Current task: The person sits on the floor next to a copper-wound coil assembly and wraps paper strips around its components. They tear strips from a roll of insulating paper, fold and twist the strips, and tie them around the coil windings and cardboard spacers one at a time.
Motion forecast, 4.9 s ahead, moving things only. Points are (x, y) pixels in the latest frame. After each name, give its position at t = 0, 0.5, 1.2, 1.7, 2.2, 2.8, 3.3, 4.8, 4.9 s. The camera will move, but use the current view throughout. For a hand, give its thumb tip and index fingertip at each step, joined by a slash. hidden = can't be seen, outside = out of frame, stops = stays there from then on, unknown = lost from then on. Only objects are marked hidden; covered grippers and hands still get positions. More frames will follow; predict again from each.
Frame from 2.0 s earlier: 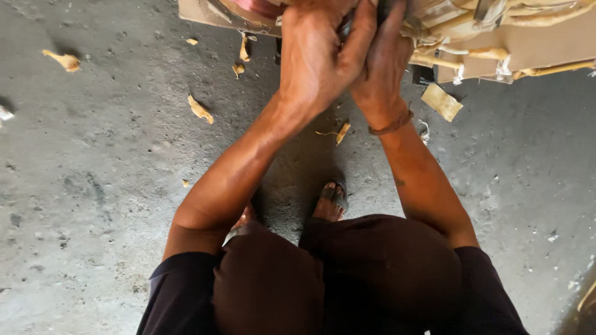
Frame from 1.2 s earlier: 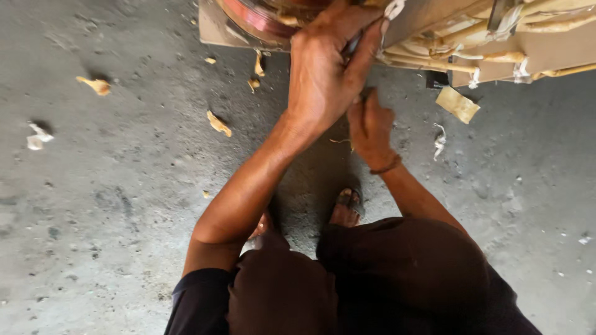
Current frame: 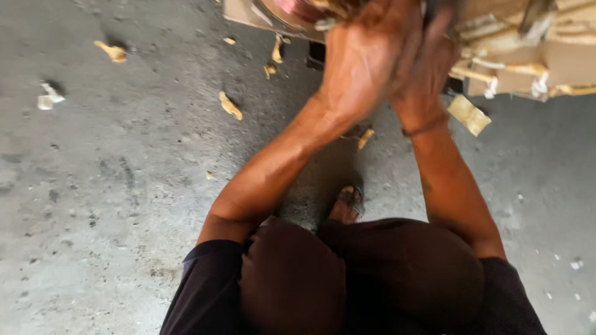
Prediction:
dark flat knife blade: (436, 11) (421, 11) (413, 13) (407, 14) hidden hidden (381, 10) (421, 23) (409, 21)
left hand: (416, 22)/(409, 10) (408, 15)/(403, 3) (394, 19)/(397, 7) (398, 26)/(394, 16) (394, 23)/(392, 19) (392, 17)/(389, 13) (386, 14)/(385, 10) (389, 13)/outside (386, 22)/(389, 3)
right hand: (380, 42)/(421, 3) (371, 35)/(412, 0) (359, 76)/(370, 62) (396, 42)/(412, 33) (372, 45)/(412, 7) (357, 39)/outside (351, 38)/(378, 1) (407, 40)/(414, 37) (400, 36)/(408, 31)

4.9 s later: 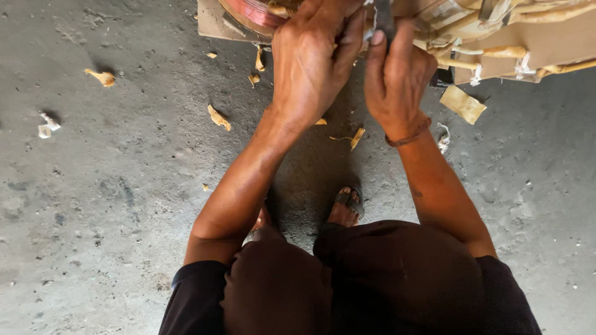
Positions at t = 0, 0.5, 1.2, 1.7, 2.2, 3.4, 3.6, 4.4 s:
dark flat knife blade: (384, 20) (362, 21) (333, 127) (379, 91) (386, 83) (330, 114) (335, 100) (368, 163)
white insulating strip: hidden hidden (301, 26) (302, 67) hidden (298, 154) (292, 159) hidden
left hand: (357, 23)/(356, 6) (354, 26)/(347, 25) (344, 192)/(336, 185) (298, 47)/(297, 48) (305, 42)/(294, 52) (298, 104)/(308, 116) (301, 117)/(310, 128) unknown
right hand: (377, 35)/(385, 29) (353, 44)/(384, 2) (321, 135)/(337, 127) (350, 86)/(372, 90) (349, 93)/(368, 99) (303, 137)/(324, 120) (313, 132)/(334, 117) (355, 198)/(381, 176)

